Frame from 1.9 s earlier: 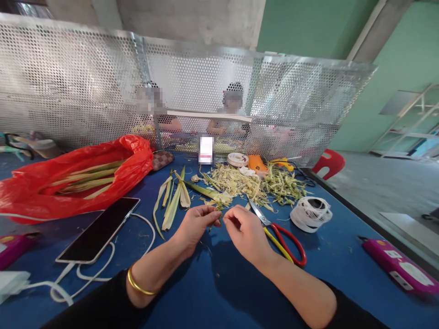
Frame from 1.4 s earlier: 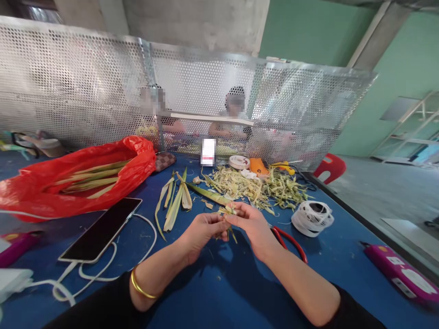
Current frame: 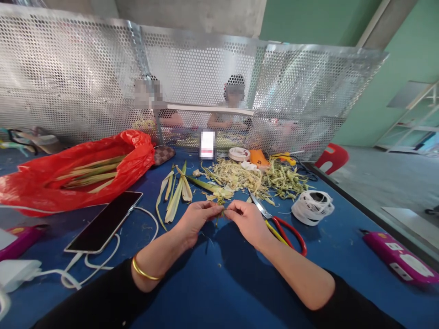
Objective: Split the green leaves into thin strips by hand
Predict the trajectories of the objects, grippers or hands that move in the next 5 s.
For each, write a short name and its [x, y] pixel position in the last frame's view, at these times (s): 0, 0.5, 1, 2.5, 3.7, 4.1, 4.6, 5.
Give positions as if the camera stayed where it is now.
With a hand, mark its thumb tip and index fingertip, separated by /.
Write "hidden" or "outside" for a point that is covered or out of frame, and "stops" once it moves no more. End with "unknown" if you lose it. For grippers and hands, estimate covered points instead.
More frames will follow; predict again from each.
scissors with red and yellow handles: [274, 226] [274, 226] [274, 226] [274, 226] [274, 226] [274, 226] [261, 224] [266, 224]
small folded green leaf piece: [222, 209] [219, 206] [218, 211] [220, 208] [220, 211] [218, 206] [209, 200] [207, 198]
left hand: [227, 207]/[221, 213] [222, 202]/[216, 209] [221, 202]/[216, 211] [219, 201]/[219, 207] [222, 204]/[219, 209] [216, 197]/[214, 203] [210, 192]/[205, 197] [208, 191]/[203, 195]
right hand: [225, 212]/[228, 220] [216, 217]/[218, 225] [219, 221]/[221, 229] [223, 211]/[225, 220] [222, 214]/[224, 223] [228, 204]/[226, 213] [258, 223]/[267, 228] [285, 240]/[277, 215]

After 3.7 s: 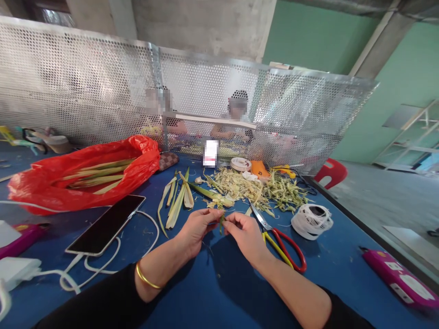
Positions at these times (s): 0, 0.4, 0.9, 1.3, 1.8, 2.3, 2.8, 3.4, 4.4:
scissors with red and yellow handles: [272, 236] [272, 236] [264, 232] [268, 233] [273, 243] [261, 243] [263, 245] [259, 246] [246, 266]
small folded green leaf piece: [222, 218] [221, 213] [213, 206] [210, 204] [207, 201] [213, 211] [214, 213] [217, 220] [219, 217]
left hand: [225, 211]/[222, 216] [220, 204]/[217, 209] [214, 199]/[209, 203] [212, 198]/[206, 201] [209, 196]/[205, 200] [219, 205]/[213, 207] [220, 208]/[214, 211] [224, 214]/[218, 217] [224, 210]/[217, 213]
right hand: [225, 221]/[226, 230] [231, 211]/[228, 220] [259, 233]/[268, 239] [285, 252]/[278, 226] [275, 265]/[266, 237] [261, 266]/[249, 234] [263, 267]/[252, 235] [257, 259]/[245, 236] [254, 249]/[244, 236]

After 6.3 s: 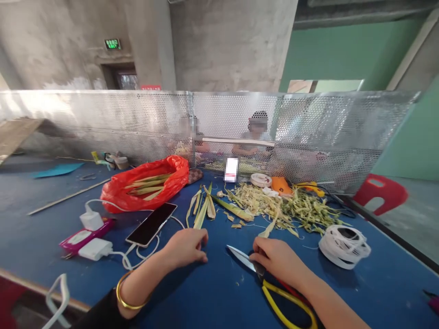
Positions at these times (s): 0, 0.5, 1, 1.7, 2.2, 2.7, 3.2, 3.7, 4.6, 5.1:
narrow curved green leaf: [190, 208] [190, 208] [190, 208] [197, 185] [249, 225] [251, 229] [245, 216] [276, 193] hidden hidden
broad pale green leaf: [211, 206] [211, 206] [211, 206] [211, 206] [211, 206] [211, 206] [211, 206] [211, 206] [229, 195] [265, 233]
left hand: [205, 258]/[206, 247] [234, 223]/[235, 228] [222, 201]/[224, 197] [195, 195]/[195, 198] [252, 231]/[250, 240] [242, 226]/[235, 237] [221, 207]/[216, 216] [209, 201]/[205, 206] [225, 204]/[222, 208] [259, 247]/[258, 250]
right hand: [253, 254]/[259, 258] [256, 256]/[259, 257] [256, 256]/[259, 256] [256, 252]/[259, 255] [254, 241]/[248, 223] [265, 235]/[272, 244] [273, 229]/[280, 240] [291, 214]/[285, 223] [274, 225]/[278, 234] [259, 228]/[261, 234]

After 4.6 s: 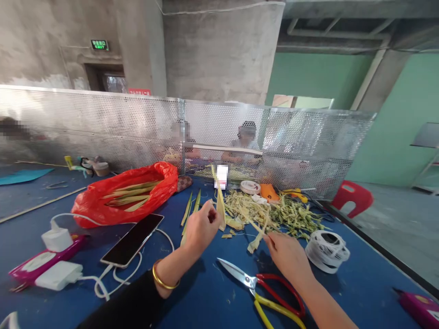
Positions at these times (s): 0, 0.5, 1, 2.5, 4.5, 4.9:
broad pale green leaf: [220, 205] [258, 244] [268, 253] [242, 236] [246, 243] [245, 240]
left hand: [216, 215]/[213, 220] [251, 260]/[250, 263] [267, 270]/[254, 277] [250, 245]/[249, 248] unknown
right hand: [265, 235]/[269, 244] [250, 239]/[252, 246] [289, 218]/[286, 224] [248, 249]/[251, 256] [247, 247]/[254, 261] [255, 248]/[261, 256]

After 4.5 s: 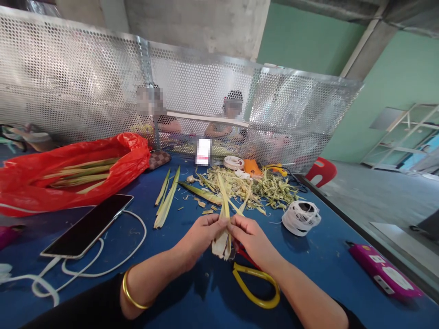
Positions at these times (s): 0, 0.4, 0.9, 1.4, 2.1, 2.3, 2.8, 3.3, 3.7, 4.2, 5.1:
broad pale green leaf: [224, 221] [224, 219] [229, 225] [226, 226] [227, 223] [229, 223] [225, 219] [215, 209] [214, 207] [198, 195] [214, 212]
thin pale leaf strip: hidden [242, 233] [230, 245] [239, 255] [220, 253] [223, 259] [242, 263] [272, 254] [283, 250] [294, 251] [244, 228]
right hand: [226, 224]/[233, 236] [235, 224]/[240, 232] [229, 221]/[240, 233] [229, 226]/[238, 239] [232, 221]/[234, 238] [232, 218]/[238, 234] [233, 228]/[238, 240] [257, 226]/[262, 241] [267, 222]/[276, 238] [276, 222]/[285, 238] [246, 208]/[245, 193]

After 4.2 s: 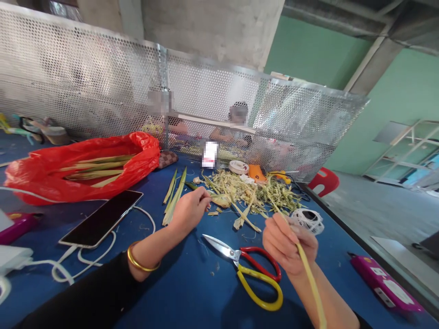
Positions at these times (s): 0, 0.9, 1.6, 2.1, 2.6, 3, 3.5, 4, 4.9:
broad pale green leaf: [207, 196] [222, 213] [224, 213] [223, 212] [220, 212] [226, 222] [210, 227] [205, 230] [209, 234]
thin pale leaf strip: [302, 253] [251, 231] [251, 231] [251, 231] [251, 231] [251, 231] [251, 231] [248, 221] [220, 249]
left hand: [211, 200]/[211, 205] [223, 216]/[222, 222] [222, 216]/[222, 222] [219, 214]/[218, 219] [216, 213]/[219, 219] [221, 223]/[220, 232] [227, 213]/[223, 219] [227, 211]/[223, 219] [237, 223]/[237, 232]
right hand: [285, 225]/[293, 241] [254, 211]/[252, 197] [259, 206]/[257, 207] [254, 213]/[248, 210] [252, 217]/[252, 225] [264, 212]/[261, 215] [258, 210]/[252, 209] [250, 216]/[251, 209] [241, 217]/[237, 213]

